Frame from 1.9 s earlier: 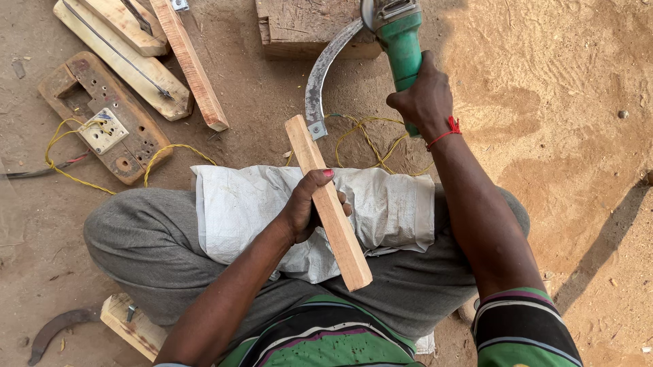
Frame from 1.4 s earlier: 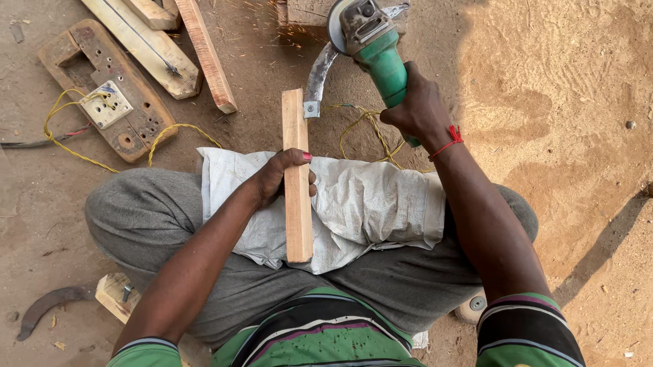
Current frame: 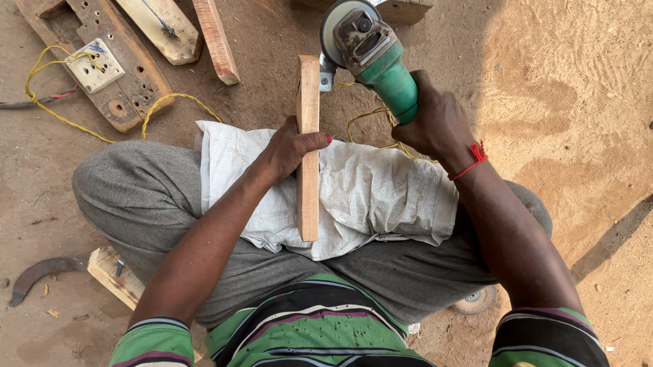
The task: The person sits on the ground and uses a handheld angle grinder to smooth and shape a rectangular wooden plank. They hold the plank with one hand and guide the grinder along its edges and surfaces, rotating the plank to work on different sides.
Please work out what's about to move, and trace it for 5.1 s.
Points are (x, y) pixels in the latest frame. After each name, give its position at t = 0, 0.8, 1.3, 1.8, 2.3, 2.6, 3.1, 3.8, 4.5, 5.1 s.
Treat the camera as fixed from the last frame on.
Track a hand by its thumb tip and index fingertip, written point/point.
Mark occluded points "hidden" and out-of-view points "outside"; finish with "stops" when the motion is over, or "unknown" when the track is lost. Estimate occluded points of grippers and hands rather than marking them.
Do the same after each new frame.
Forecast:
green angle grinder: (382, 67) (390, 65) (429, 54) (473, 47) (472, 46) (458, 48) (464, 40) (446, 47) (428, 54) (400, 69)
wooden plank with curved blade: (308, 149) (315, 153) (319, 152) (315, 154) (316, 156) (320, 157) (339, 164) (340, 163) (324, 157) (306, 148)
left hand: (328, 139)/(315, 124) (335, 149)/(309, 135) (339, 149)/(308, 132) (335, 151)/(311, 134) (334, 149)/(321, 139) (339, 148)/(324, 137) (354, 141)/(347, 144) (353, 137)/(349, 145) (336, 131)/(340, 143) (317, 126)/(324, 139)
right hand: (402, 124)/(413, 78) (404, 117)/(418, 69) (422, 97)/(445, 50) (443, 85)/(480, 37) (446, 82)/(480, 39) (439, 84)/(473, 42) (443, 76)/(477, 37) (433, 82)/(465, 40) (416, 95)/(440, 49) (412, 125)/(420, 77)

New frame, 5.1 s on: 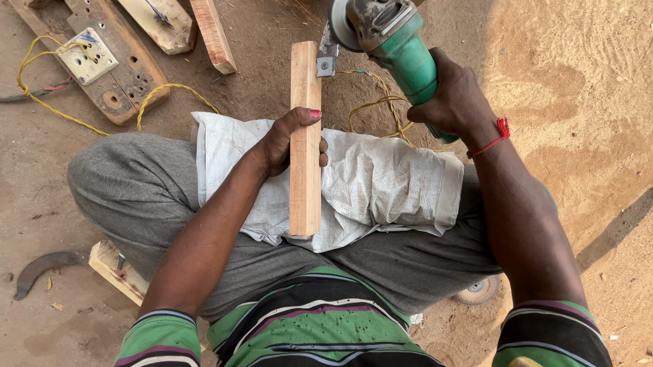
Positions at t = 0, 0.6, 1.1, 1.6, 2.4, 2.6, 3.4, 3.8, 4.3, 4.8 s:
green angle grinder: (401, 55) (408, 43) (406, 46) (441, 20) (459, 6) outside (368, 38) (366, 25) (374, 26) (390, 19)
wooden plank with curved blade: (305, 139) (313, 146) (321, 155) (327, 159) (328, 161) (311, 149) outside outside outside outside
left hand: (316, 115)/(324, 129) (319, 120)/(330, 135) (323, 123)/(339, 141) (325, 127)/(343, 146) (329, 128)/(342, 145) (290, 91)/(336, 112) outside outside outside outside
right hand: (414, 113)/(422, 63) (409, 102)/(426, 57) (412, 95)/(433, 51) (417, 81)/(447, 41) (436, 67)/(467, 32) (462, 45)/(487, 18) (369, 104)/(369, 58) (375, 99)/(376, 44) (376, 98)/(377, 42) (388, 84)/(394, 35)

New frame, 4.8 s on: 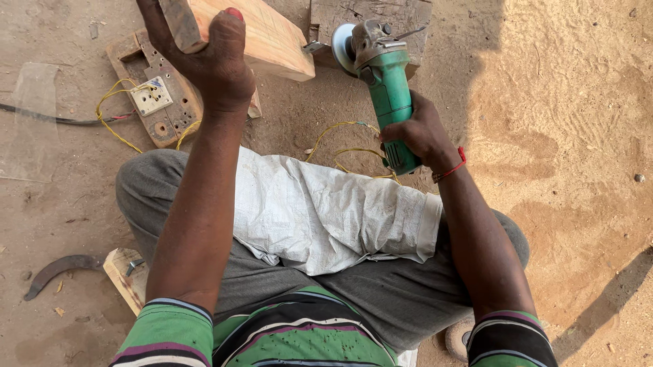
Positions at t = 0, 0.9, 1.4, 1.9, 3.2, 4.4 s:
green angle grinder: (387, 90) (456, 74) (436, 76) (425, 73) (426, 104) (434, 131)
wooden plank with curved blade: (250, 36) (250, 11) (307, 90) (310, 84) (308, 88) (311, 93)
left hand: (230, 20)/outside (266, 8)/outside (263, 72)/(272, 83) (315, 106)/(299, 79) (293, 90)/(272, 96) (282, 92)/(274, 99)
right hand: (383, 137)/(390, 102) (434, 112)/(454, 94) (418, 117)/(440, 92) (411, 114)/(433, 84) (415, 124)/(436, 95) (416, 113)/(431, 105)

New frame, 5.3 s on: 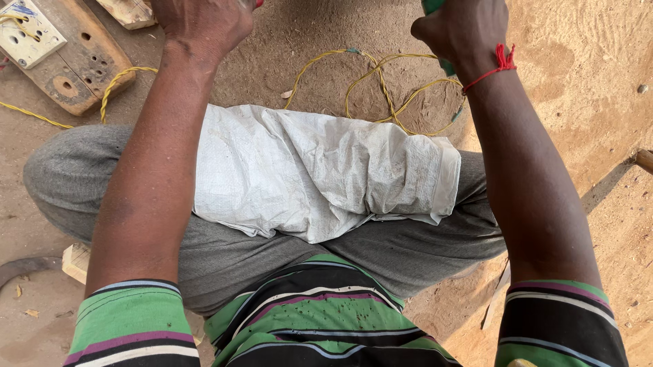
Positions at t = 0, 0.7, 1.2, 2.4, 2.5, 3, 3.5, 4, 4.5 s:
green angle grinder: (433, 6) (428, 16) (416, 8) outside outside outside outside outside (464, 11)
left hand: outside/(224, 12) outside (262, 10)/outside (250, 12)/outside (251, 9)/outside (238, 5)/outside (242, 8)/outside (243, 10)/outside (247, 12)/outside
right hand: (425, 24)/(443, 0) (419, 42)/(444, 2) (411, 62)/(437, 12) outside outside (412, 74)/(436, 29) (446, 34)/outside outside outside

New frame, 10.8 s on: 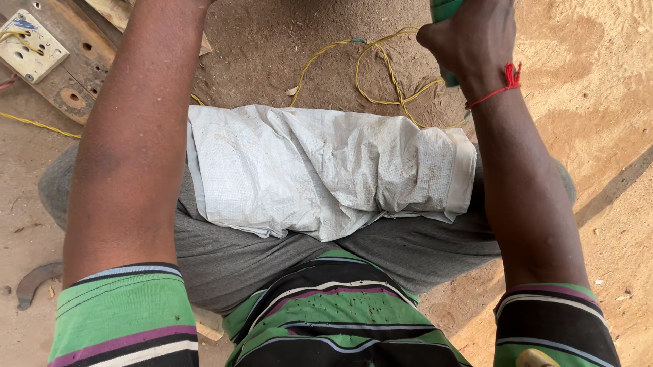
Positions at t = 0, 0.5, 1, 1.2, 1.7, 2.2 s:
green angle grinder: (444, 10) outside outside outside outside outside
right hand: (432, 38)/(450, 9) (419, 23)/outside (435, 11)/outside (431, 43)/outside (405, 66)/(425, 11) (409, 46)/outside

